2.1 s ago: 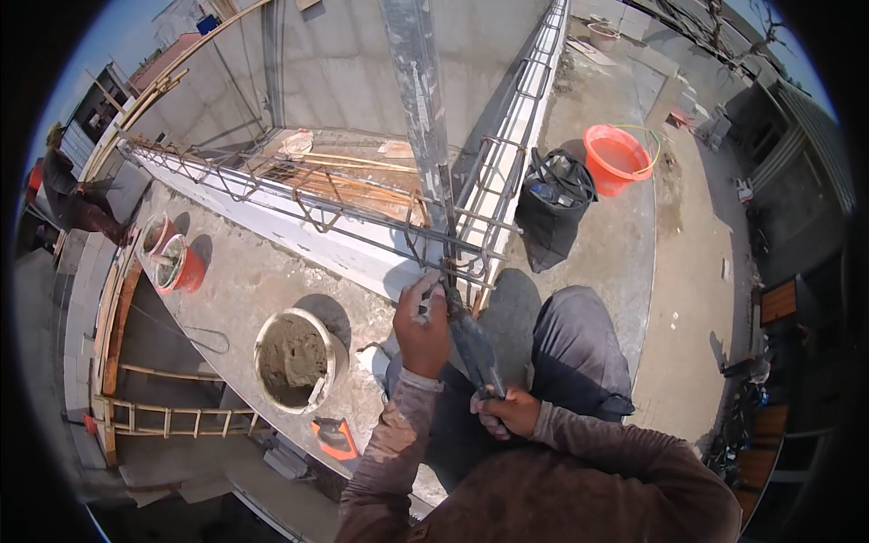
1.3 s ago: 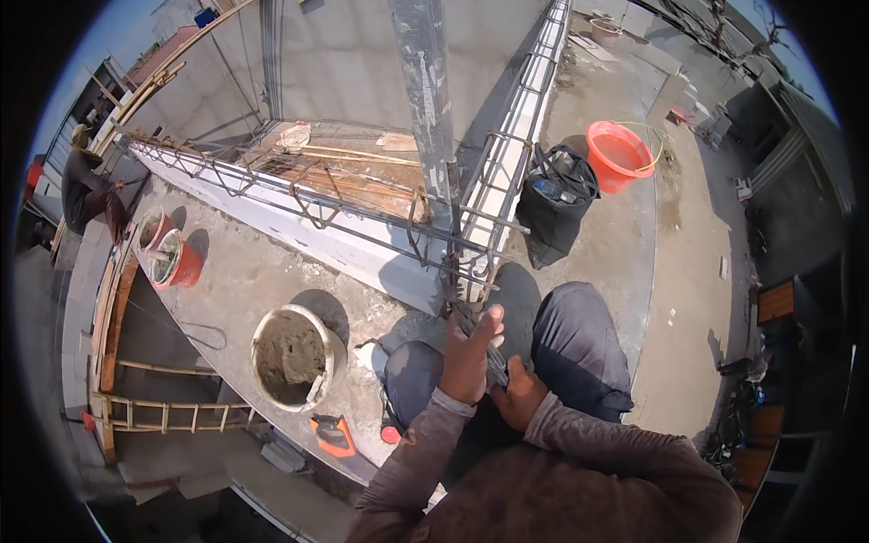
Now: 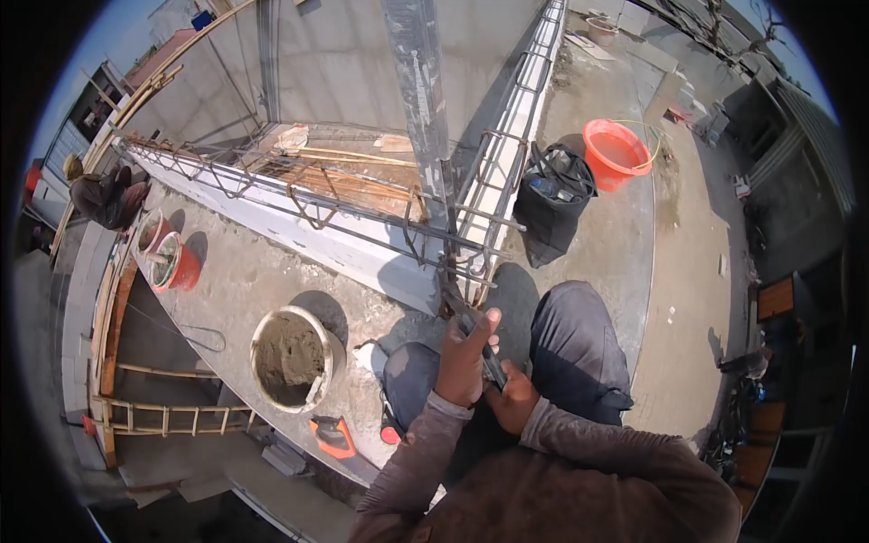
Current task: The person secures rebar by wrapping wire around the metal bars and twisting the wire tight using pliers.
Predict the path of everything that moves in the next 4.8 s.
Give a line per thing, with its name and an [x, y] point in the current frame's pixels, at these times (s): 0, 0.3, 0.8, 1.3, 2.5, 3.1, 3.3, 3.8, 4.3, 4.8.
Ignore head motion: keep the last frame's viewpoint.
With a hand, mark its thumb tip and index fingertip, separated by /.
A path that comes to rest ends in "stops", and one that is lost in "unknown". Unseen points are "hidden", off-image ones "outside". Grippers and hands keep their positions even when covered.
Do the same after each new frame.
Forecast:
dark metal pliers: [482, 346] [473, 358] [480, 348] [481, 356] [482, 364] [477, 354] [478, 356] [483, 359] [482, 354] [491, 349]
left hand: [485, 315]/[490, 322] [474, 326]/[477, 329] [467, 309]/[487, 316] [478, 323]/[486, 326] [465, 319]/[478, 325] [461, 317]/[482, 327] [480, 312]/[478, 320] [485, 317]/[485, 327] [485, 326]/[491, 321] [461, 325]/[498, 316]
right hand: [479, 394]/[487, 388] [476, 399]/[484, 394] [480, 395]/[486, 388] [487, 394]/[483, 401] [477, 403]/[476, 405] [468, 400]/[474, 398] [470, 394]/[480, 384] [475, 384]/[478, 375] [472, 395]/[483, 376] [500, 389]/[519, 368]

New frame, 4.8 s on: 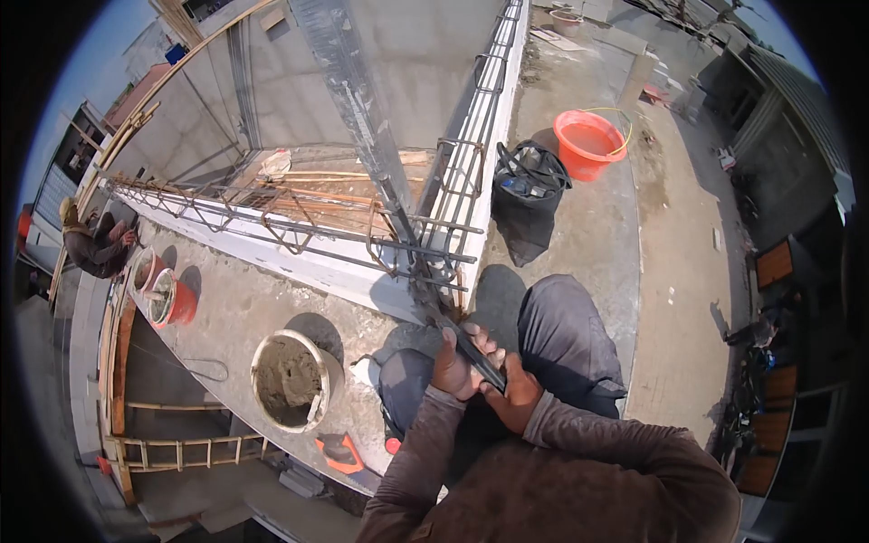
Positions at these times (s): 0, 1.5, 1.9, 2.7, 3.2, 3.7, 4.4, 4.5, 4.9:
dark metal pliers: [471, 352] [479, 345] [475, 335] [450, 363] [411, 374] [525, 350] [508, 329] [496, 329] hidden
thin tie wire: hidden hidden hidden hidden [473, 368] [603, 232] [530, 297] [509, 289] [447, 294]
left hand: [438, 332]/[475, 320] [438, 309]/[470, 309] [429, 308]/[466, 306] [412, 350]/[445, 339] [443, 394]/[405, 362] [535, 357]/[519, 344] [518, 336]/[507, 332] [506, 334]/[495, 329] [428, 293]/[444, 288]
right hand: [485, 390]/[502, 368] [491, 384]/[507, 346] [493, 383]/[508, 339] [485, 390]/[482, 373] [520, 369]/[504, 366] [625, 252]/[600, 248] [539, 285]/[524, 294] [514, 278]/[503, 292] [464, 286]/[459, 300]

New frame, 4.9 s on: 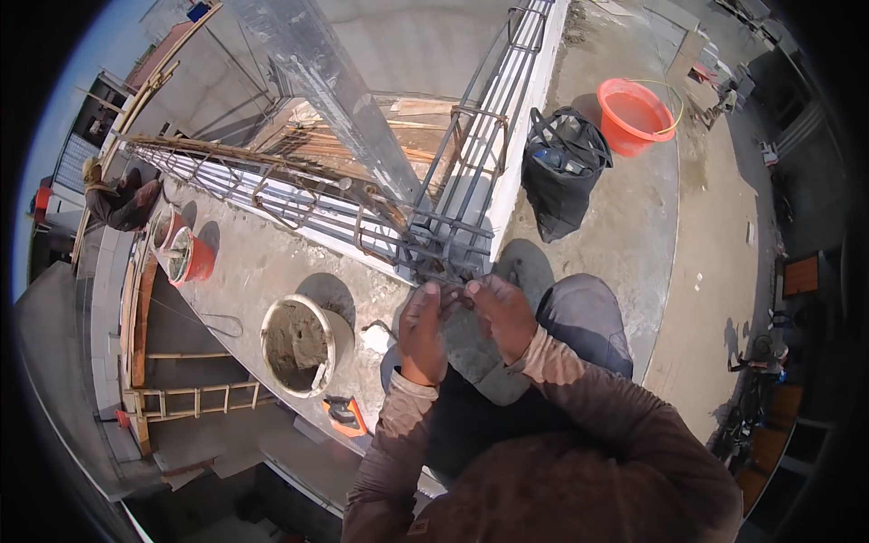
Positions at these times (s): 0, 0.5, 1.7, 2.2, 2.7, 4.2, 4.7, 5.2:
thin tie wire: [452, 289] [455, 279] [450, 277] [465, 306] [468, 313] [476, 304] [465, 293] [451, 293]
left hand: [430, 289]/[450, 281] [425, 280]/[445, 274] [418, 278]/[413, 273] [457, 317]/[456, 310] [458, 321]/[465, 302] [462, 308]/[458, 303] [448, 303]/[457, 308] [442, 307]/[453, 313]
right hand: [472, 284]/[466, 295] [483, 283]/[478, 289] [486, 286]/[489, 274] [474, 337]/[475, 324] [478, 348]/[479, 335] [497, 320]/[506, 320] [498, 302]/[519, 305] [508, 310]/[523, 306]

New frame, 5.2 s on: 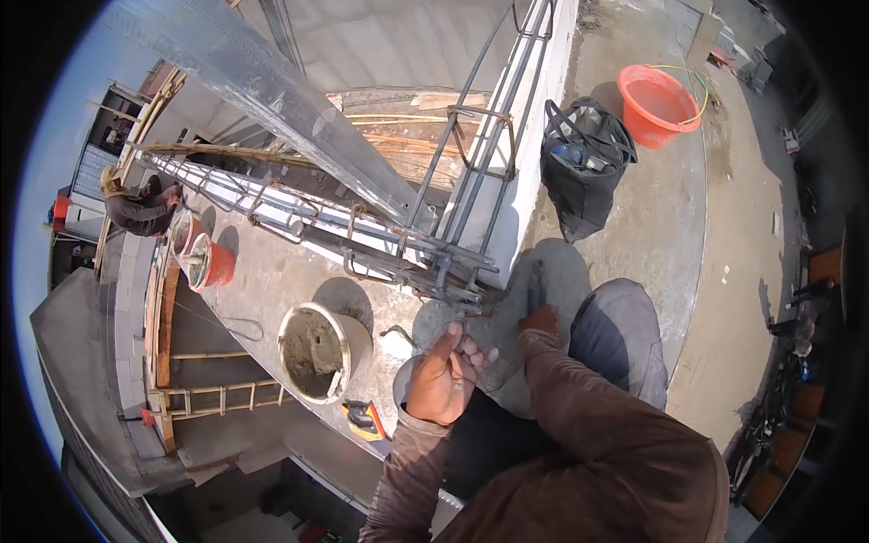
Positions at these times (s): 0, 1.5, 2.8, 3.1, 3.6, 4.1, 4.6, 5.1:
dark metal pliers: [536, 289] [338, 519] outside [362, 541] outside outside [364, 538] outside
thin tie wire: [458, 312] [471, 326] [471, 331] [469, 316] [474, 327] [468, 313] stops
left hand: [448, 328]/[460, 335] [472, 348]/[484, 343] [487, 353]/[510, 362] [506, 348]/[513, 350] [506, 355]/[513, 358] [482, 356]/[505, 355] [484, 347]/[508, 339] [494, 348]/[505, 342]
right hand: [529, 315]/[545, 311] [507, 401]/[515, 360] [505, 434]/[508, 425] [514, 422]/[531, 409] [506, 428]/[523, 419] [496, 427]/[495, 434] [525, 420]/[510, 410] [491, 425]/[481, 425]

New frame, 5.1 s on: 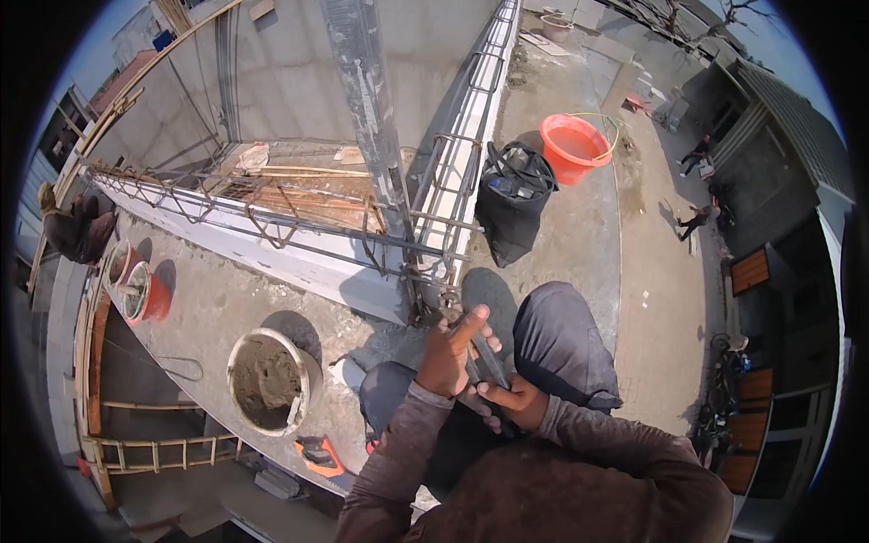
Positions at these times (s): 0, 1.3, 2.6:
dark metal pliers: [482, 358] [470, 360] [470, 343]
thin tie wire: [444, 291] [443, 292] [419, 275]
left hand: [479, 311]/[481, 314] [483, 334]/[474, 322] [458, 339]/[492, 320]
right hand: [481, 393]/[469, 399] [468, 409]/[466, 409] [486, 415]/[499, 396]

